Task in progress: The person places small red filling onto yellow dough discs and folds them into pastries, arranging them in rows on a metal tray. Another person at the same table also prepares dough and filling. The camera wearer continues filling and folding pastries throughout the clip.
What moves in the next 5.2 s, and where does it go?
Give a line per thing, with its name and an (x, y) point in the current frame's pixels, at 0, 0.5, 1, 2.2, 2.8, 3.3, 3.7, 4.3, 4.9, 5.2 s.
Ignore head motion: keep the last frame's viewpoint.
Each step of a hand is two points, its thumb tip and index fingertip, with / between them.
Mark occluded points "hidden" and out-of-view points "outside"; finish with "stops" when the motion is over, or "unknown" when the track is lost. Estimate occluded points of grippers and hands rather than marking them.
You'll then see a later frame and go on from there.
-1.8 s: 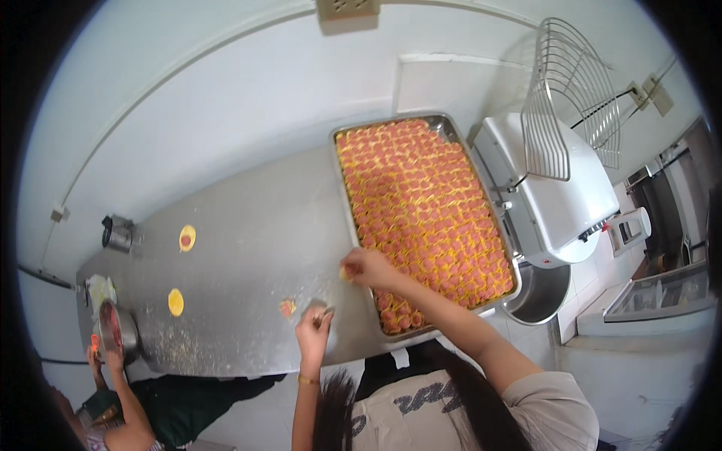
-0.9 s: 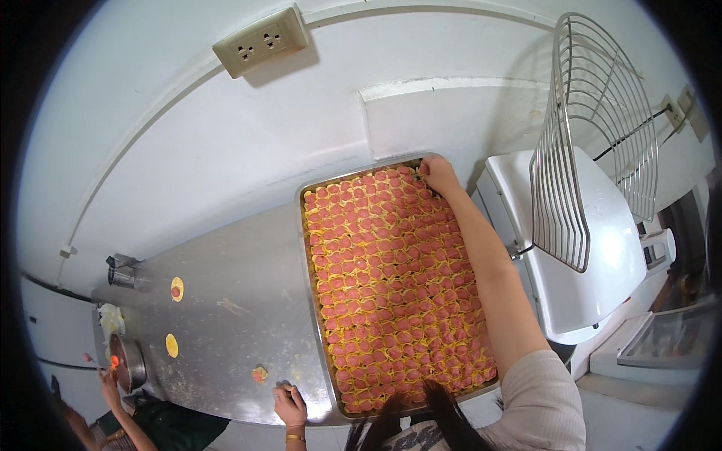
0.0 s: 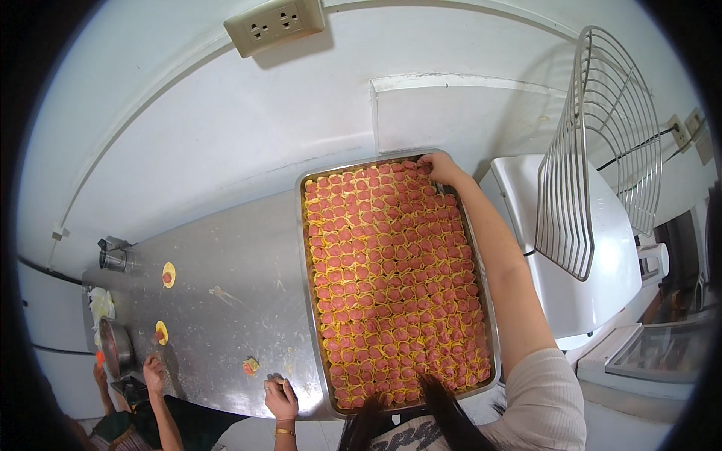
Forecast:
yellow dumpling with red filling: (250, 365) (250, 365) (250, 365) (351, 256) (439, 161) (447, 164) (426, 170) (424, 166) (422, 166) (428, 166)
left hand: (285, 382)/(280, 383) (286, 382)/(280, 383) (288, 382)/(283, 382) (257, 356)/(254, 349) (339, 237)/(343, 221) (415, 177)/(416, 176) (413, 174)/(408, 179) (406, 170)/(406, 156) (256, 297)/(251, 288) (265, 318)/(259, 313)
right hand: (425, 173)/(418, 168) (425, 169)/(420, 165) (434, 164)/(428, 160) (351, 255)/(353, 240) (436, 165)/(438, 159) (442, 170)/(446, 158) (427, 168)/(429, 161) (421, 169)/(425, 164) (423, 168)/(423, 159) (427, 169)/(428, 159)

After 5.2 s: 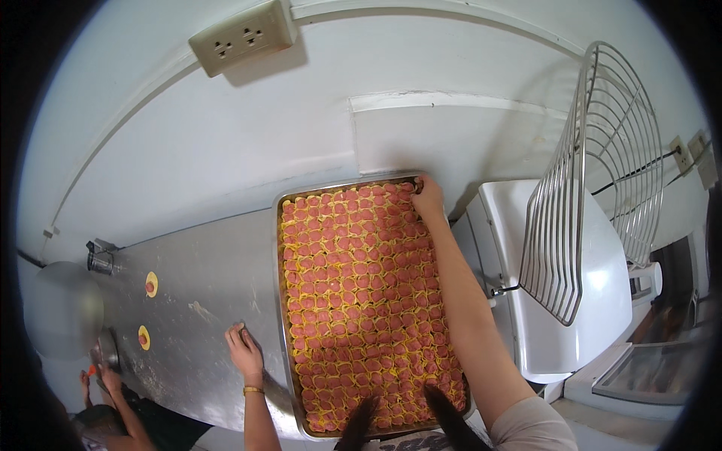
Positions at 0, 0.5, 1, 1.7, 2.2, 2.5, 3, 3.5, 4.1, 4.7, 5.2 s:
metal tray of dumplings: (368, 304) (368, 304) (368, 304) (368, 304) (368, 304) (368, 304) (368, 304) (376, 313) (368, 340) (376, 325) (356, 349)
left hand: (244, 332)/(238, 326) (247, 331)/(243, 326) (249, 331)/(243, 326) (250, 331)/(243, 326) (250, 331)/(245, 327) (249, 330)/(243, 326) (247, 329)/(244, 326) (283, 286)/(287, 292) (295, 366)/(298, 369) (255, 406)/(257, 403) (224, 360)/(227, 353)
right hand: (415, 189)/(416, 178) (418, 189)/(417, 179) (421, 188)/(415, 187) (428, 188)/(418, 186) (417, 185)/(408, 187) (411, 189)/(411, 191) (416, 192)/(413, 195) (485, 346)/(492, 333) (455, 417)/(446, 413) (491, 383)/(485, 376) (495, 394)/(501, 384)

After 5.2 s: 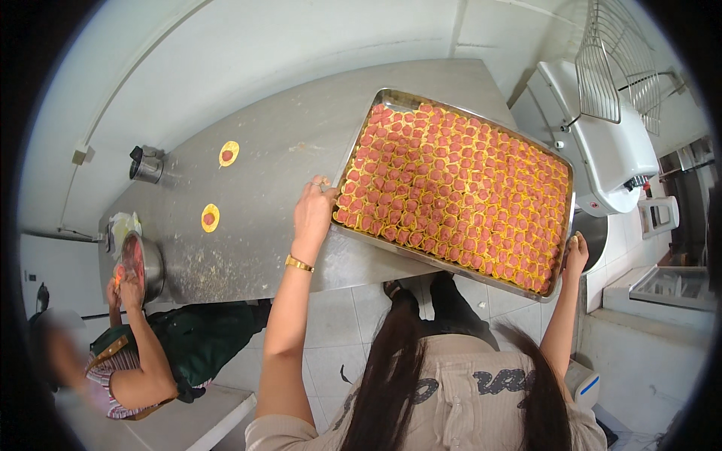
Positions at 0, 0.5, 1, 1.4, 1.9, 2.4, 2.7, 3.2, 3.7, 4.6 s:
left hand: (331, 204)/(335, 194) (334, 205)/(333, 205) (334, 210)/(332, 212) (333, 200)/(343, 193) (337, 193)/(351, 181) (337, 192)/(350, 183) (345, 177)/(357, 167) (377, 113)/(388, 110) (377, 116)/(377, 116) (375, 115)/(386, 117)
right hand: (573, 238)/(575, 232) (565, 229)/(570, 221) (471, 190)/(467, 179) (392, 207)/(384, 201) (397, 193)/(388, 187) (389, 200)/(381, 196) (402, 177)/(396, 171) (415, 109)/(404, 104) (407, 121)/(400, 124) (409, 118)/(403, 120)

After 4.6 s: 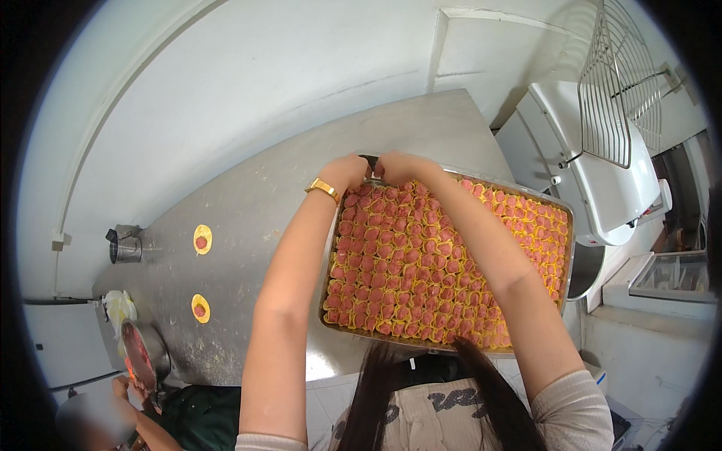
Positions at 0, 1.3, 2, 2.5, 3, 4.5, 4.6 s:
yellow dumpling with red filling: hidden (361, 178) (345, 165) (354, 181) (364, 199) (350, 234) (350, 234)
left hand: (351, 180)/(363, 178) (327, 191)/(332, 182) (333, 171)/(342, 160) (336, 190)/(344, 183) (347, 209)/(348, 197) (336, 250)/(333, 238) (337, 250)/(333, 237)
right hand: (390, 178)/(383, 180) (371, 178)/(361, 170) (355, 174)/(348, 155) (374, 183)/(368, 167) (378, 203)/(372, 192) (381, 236)/(373, 222) (381, 237)/(373, 223)

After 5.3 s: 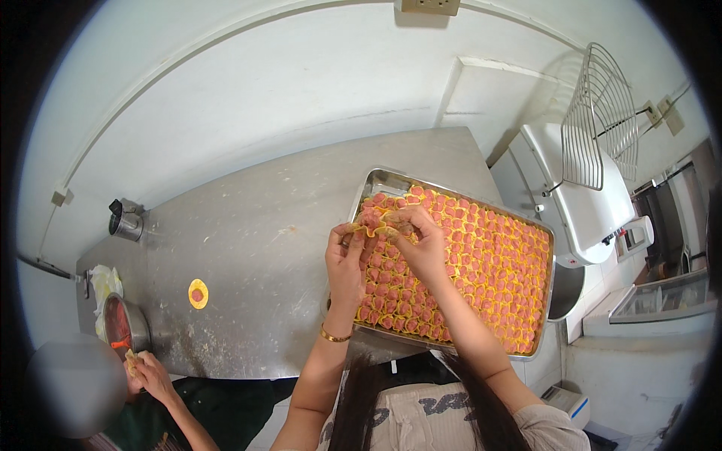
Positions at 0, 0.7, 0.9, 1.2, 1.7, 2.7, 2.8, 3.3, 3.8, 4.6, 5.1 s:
yellow dumpling with red filling: (372, 223) (377, 226) (374, 229) (380, 229) (377, 233) (332, 344) (333, 344) (332, 342) (334, 340) (328, 340) (323, 347)
left hand: (360, 233)/(357, 225) (370, 240)/(367, 235) (357, 236)/(360, 226) (363, 236)/(366, 224) (357, 241)/(357, 234) (333, 350)/(326, 338) (335, 350)/(328, 339) (339, 351)/(329, 339) (337, 351)/(330, 335) (331, 348)/(326, 337) (319, 352)/(317, 343)
right hand: (391, 229)/(391, 219) (387, 232)/(385, 225) (390, 233)/(388, 224) (392, 239)/(389, 226) (401, 234)/(396, 225) (346, 344)/(334, 336) (347, 345)/(335, 337) (343, 345)/(335, 339) (347, 344)/(340, 333) (343, 343)/(331, 334) (333, 348)/(326, 340)

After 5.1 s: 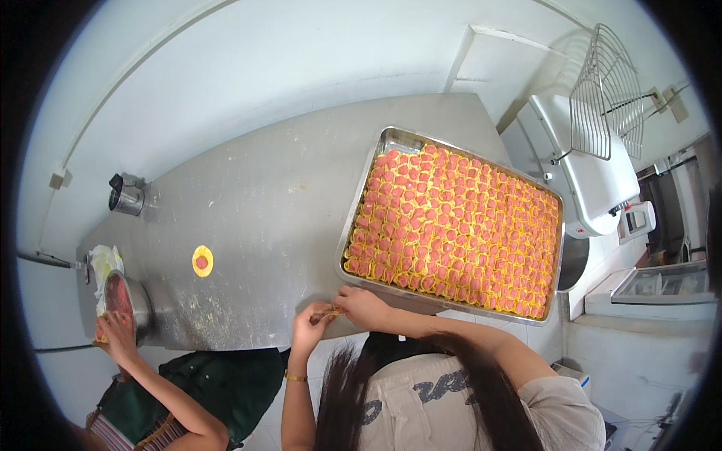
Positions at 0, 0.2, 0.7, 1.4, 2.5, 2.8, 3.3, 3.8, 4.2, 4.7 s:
yellow dumpling with red filling: (334, 310) (361, 233) (411, 126) (335, 168) (323, 194) (337, 183) (376, 146) (382, 127) (383, 125) (383, 149)
left hand: (330, 316)/(327, 307) (309, 306)/(304, 298) (369, 158)/(364, 144) (343, 174)/(329, 161) (332, 204)/(319, 187) (346, 191)/(332, 174) (380, 155)/(367, 141) (365, 131)/(375, 125) (370, 128)/(372, 121) (366, 145)/(364, 144)
right hand: (345, 311)/(338, 303) (365, 241)/(361, 229) (409, 130)/(406, 119) (396, 156)/(376, 155) (395, 157)/(381, 163) (388, 148)/(374, 145) (385, 147)/(376, 139) (386, 124)/(376, 111) (387, 127)/(382, 119) (389, 149)/(382, 145)

